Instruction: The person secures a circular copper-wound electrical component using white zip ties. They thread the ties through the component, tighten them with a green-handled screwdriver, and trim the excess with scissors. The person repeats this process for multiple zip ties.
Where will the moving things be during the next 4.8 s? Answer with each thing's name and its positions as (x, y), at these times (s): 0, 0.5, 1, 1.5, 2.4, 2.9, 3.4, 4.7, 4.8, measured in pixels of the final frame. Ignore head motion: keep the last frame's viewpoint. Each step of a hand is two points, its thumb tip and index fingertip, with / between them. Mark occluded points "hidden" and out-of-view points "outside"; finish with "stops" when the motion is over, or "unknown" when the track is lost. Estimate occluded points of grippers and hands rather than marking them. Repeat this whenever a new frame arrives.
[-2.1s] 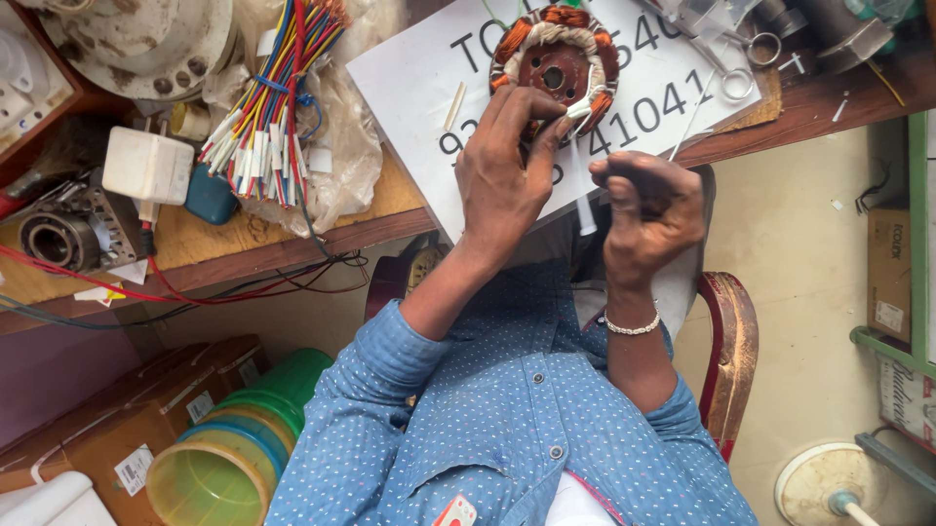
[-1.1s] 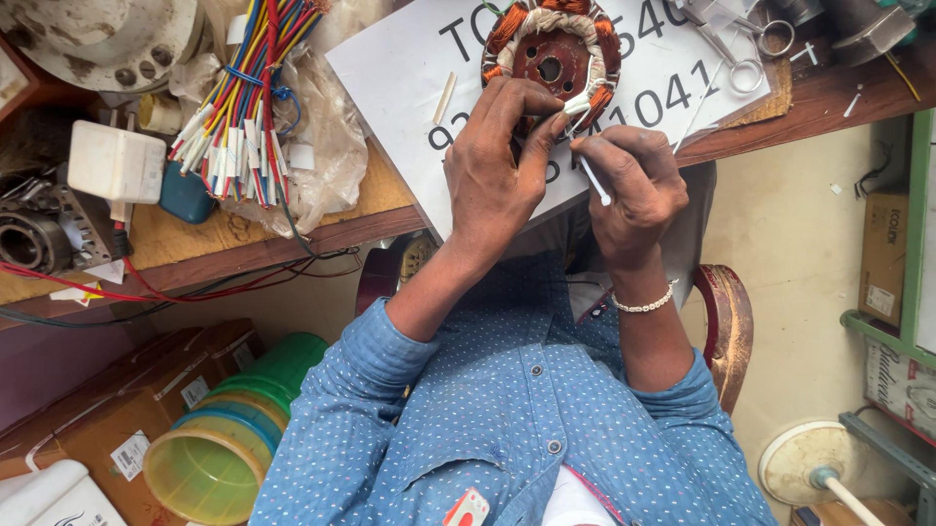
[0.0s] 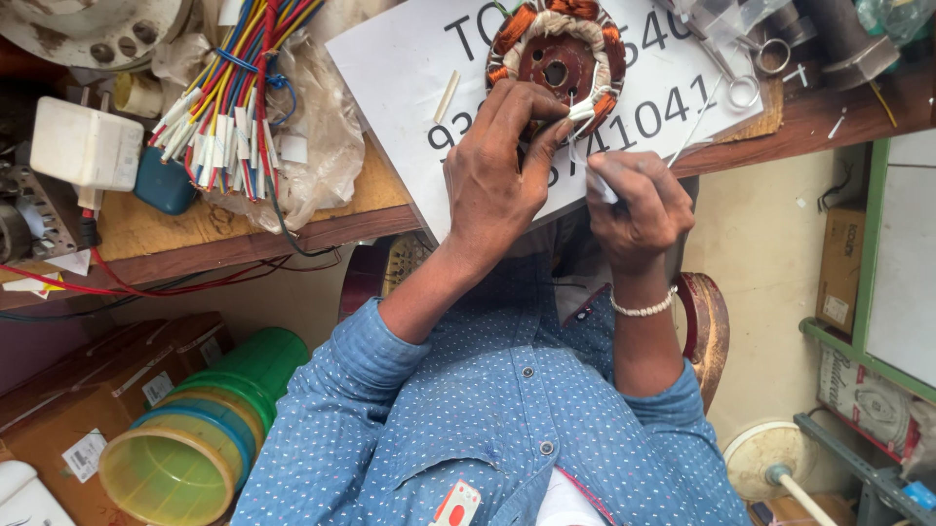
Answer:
white zip tie: (588, 167) (573, 160) (567, 172) (574, 156) (575, 155) (570, 135) (570, 121) (554, 162) (555, 164)
left hand: (566, 121)/(556, 111) (563, 123)/(554, 113) (561, 127)/(555, 117) (563, 128)/(556, 117) (566, 128)/(557, 115) (562, 128)/(553, 116) (560, 132)/(552, 117) (549, 139)/(544, 131) (549, 140)/(543, 132)
right hand: (586, 159)/(601, 152) (566, 176)/(575, 170) (575, 176)/(589, 167) (575, 176)/(586, 170) (572, 163)/(586, 157) (571, 164)/(583, 155) (624, 125)/(607, 111) (594, 136)/(577, 113) (589, 156)/(574, 133)

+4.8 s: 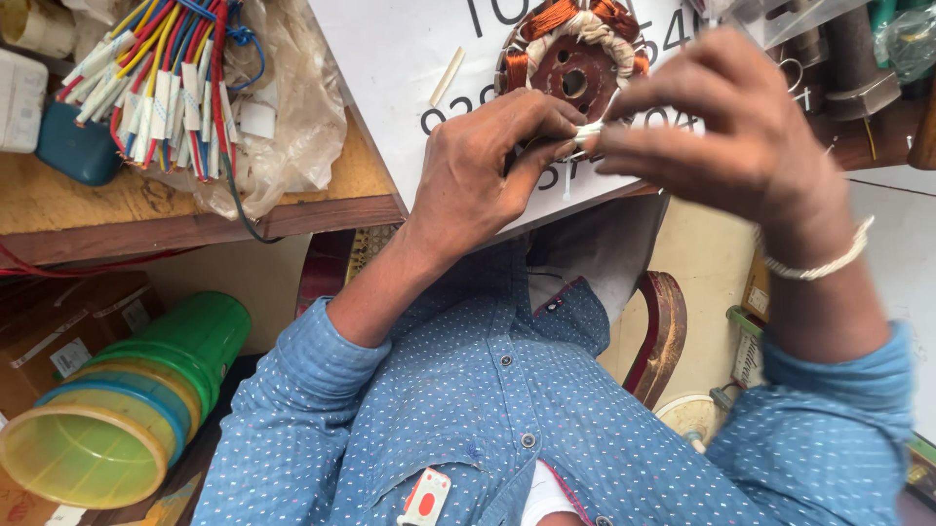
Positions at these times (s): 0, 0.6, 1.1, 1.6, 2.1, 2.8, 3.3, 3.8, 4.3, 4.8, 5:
white zip tie: (569, 169) (582, 133) (585, 118) (594, 118) (575, 128) (588, 130) (588, 133) (580, 148) (577, 132) (573, 115) (572, 108)
left hand: (565, 143)/(561, 134) (569, 154)/(572, 137) (577, 161)/(567, 130) (568, 158)/(563, 141) (570, 158)/(563, 140) (576, 161)/(564, 144) (574, 164)/(560, 154) (571, 164)/(562, 152) (571, 159)/(557, 154) (568, 156)/(562, 146) (576, 154)/(563, 135)
right hand: (604, 165)/(597, 141) (584, 122)/(606, 116) (602, 117)/(610, 95) (601, 76)/(616, 82) (589, 129)/(589, 121) (604, 99)/(600, 108) (609, 107)/(603, 109) (599, 138)/(595, 130) (584, 131)/(591, 129) (582, 117)/(587, 118) (588, 63)/(590, 60)

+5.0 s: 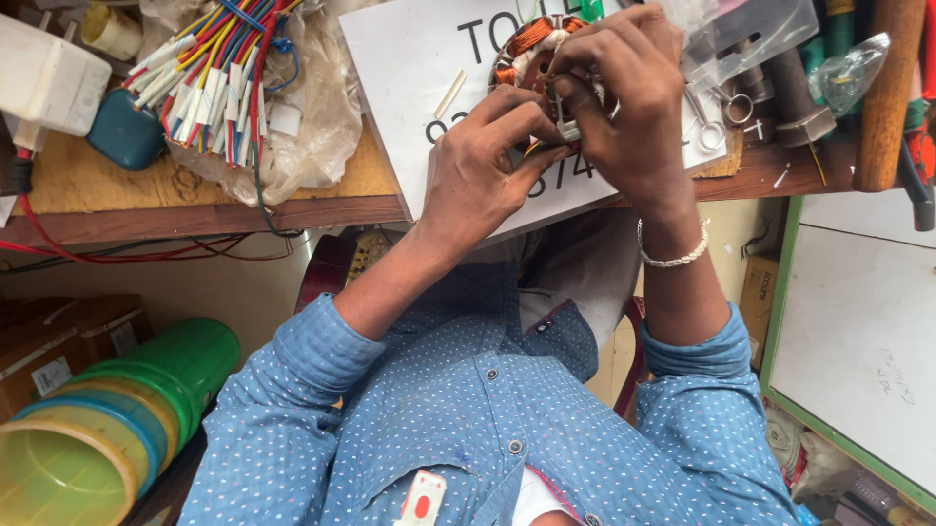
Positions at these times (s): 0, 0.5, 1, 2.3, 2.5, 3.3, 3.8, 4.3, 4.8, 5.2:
round copper-wound stator: (553, 80) (579, 93) (566, 94) (573, 88) (574, 87) (572, 87) (576, 92) (570, 91) (582, 88) (582, 87)
white zip tie: (560, 111) (578, 121) (578, 121) (578, 121) (578, 121) (579, 113) (584, 115) (583, 110) (595, 85) (593, 92)
left hand: (565, 152)/(553, 136) (533, 147)/(543, 125) (537, 150)/(538, 122) (536, 138)/(528, 106) (538, 137)/(530, 109) (545, 148)/(534, 117) (548, 135)/(547, 103) (562, 128)/(554, 103) (581, 132)/(564, 110) (577, 133)/(565, 112)
right hand: (573, 77)/(575, 73) (658, 97)/(662, 69) (572, 182)/(617, 33) (561, 183)/(629, 41) (562, 182)/(631, 39) (555, 140)/(571, 123) (603, 113)/(594, 100) (598, 110)/(590, 101) (581, 102)/(593, 95) (575, 99)/(589, 95)

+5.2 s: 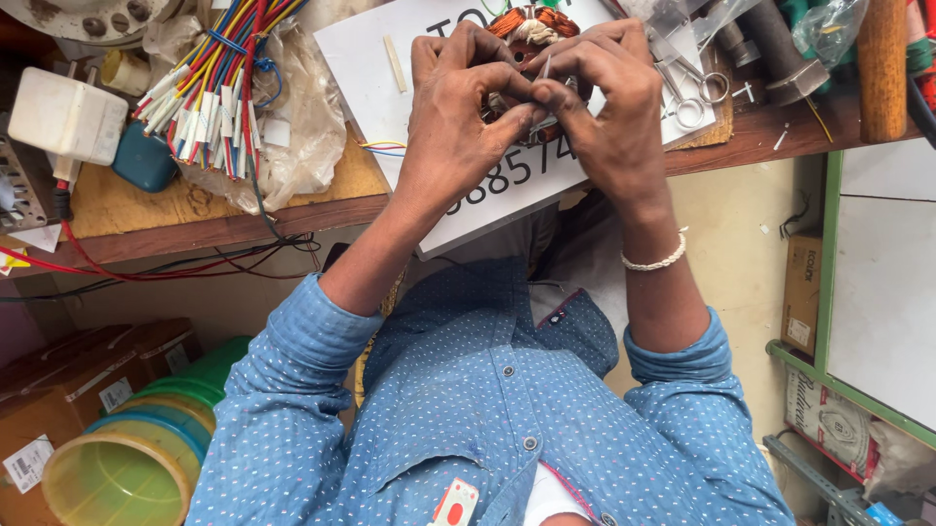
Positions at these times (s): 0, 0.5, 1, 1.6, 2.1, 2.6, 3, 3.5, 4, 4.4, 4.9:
round copper-wound stator: (537, 70) (535, 68) (536, 72) (536, 77) (538, 69) (535, 74) (544, 73) (544, 70) (500, 59) (506, 61) (515, 59)
white zip tie: (544, 73) (557, 91) (550, 78) (546, 87) (558, 71) (552, 99) (539, 92) (522, 82) (506, 72) stops
left hand: (543, 117)/(530, 98) (547, 113)/(529, 98) (524, 139)/(522, 110) (501, 110)/(523, 87) (538, 118)/(524, 92) (541, 121)/(528, 99) (561, 152)/(574, 83) (551, 153)/(557, 96) (460, 158)/(491, 135) (450, 141)/(485, 106) (460, 140)/(494, 106)
right hand: (527, 83)/(547, 77) (572, 43)/(562, 65) (541, 84)/(543, 66) (556, 82)/(556, 79) (536, 79)/(550, 71) (597, 40)/(578, 66) (823, 133)/(787, 131) (748, 174)/(720, 177) (728, 186)/(702, 181) (685, 141)/(671, 145) (592, 34)/(610, 28)

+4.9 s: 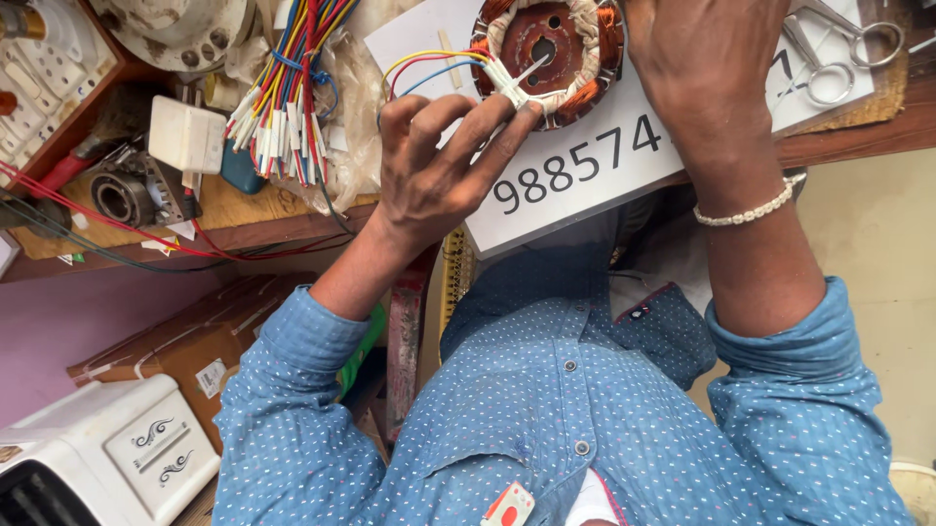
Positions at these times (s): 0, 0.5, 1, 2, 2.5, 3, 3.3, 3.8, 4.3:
round copper-wound stator: (546, 56) (548, 57) (560, 68) (565, 90) (551, 93) (538, 95) (520, 84) (521, 76) (529, 74)
green-handled screwdriver: hidden hidden (755, 26) (759, 75) (635, 156) (618, 153) (630, 134) (646, 123) (659, 125)
left hand: (496, 141)/(527, 106) (506, 136)/(506, 123) (497, 152)/(515, 122) (538, 123)/(524, 98) unknown
right hand: (659, 5)/outside (654, 25)/(684, 4) (758, 63)/(752, 45) (745, 109)/(697, 81) (570, 147)/(590, 134) (558, 139)/(581, 125) (575, 126)/(602, 111) (581, 118)/(604, 109) (591, 117)/(621, 101)

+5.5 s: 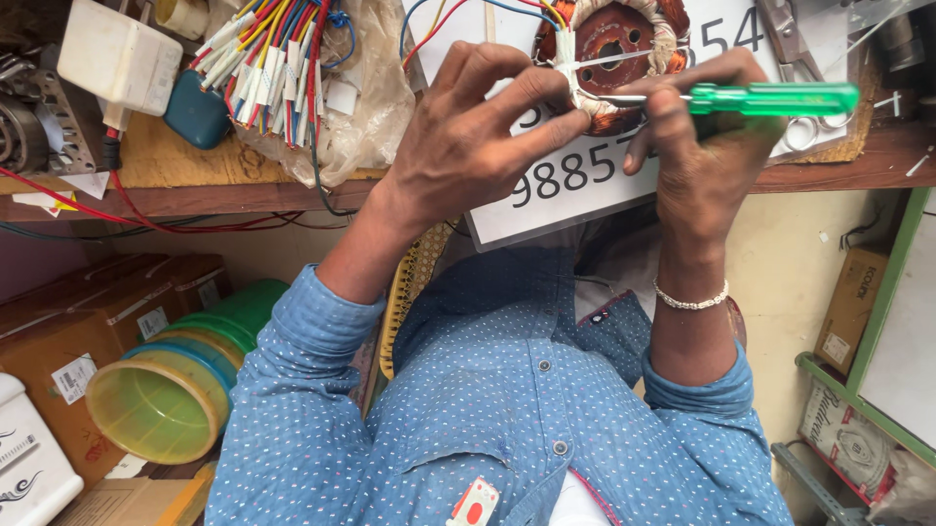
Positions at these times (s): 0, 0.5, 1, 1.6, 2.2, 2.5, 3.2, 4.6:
green-handled screwdriver: (724, 99) (727, 119) (699, 117) (706, 108) (709, 90) stops
left hand: (542, 135)/(574, 112) (519, 114)/(579, 83) (519, 107)/(557, 87) (562, 118)/(553, 83) (559, 114)/(561, 74) (560, 117)/(562, 78) (565, 121)/(573, 88) (554, 115)/(570, 82)
right hand: (660, 86)/(676, 94) (665, 103)/(680, 110) (629, 99)/(652, 102) (634, 82)/(654, 92) (638, 82)/(655, 105) (630, 83)/(651, 97) (626, 76)/(656, 102) (630, 77)/(656, 103)

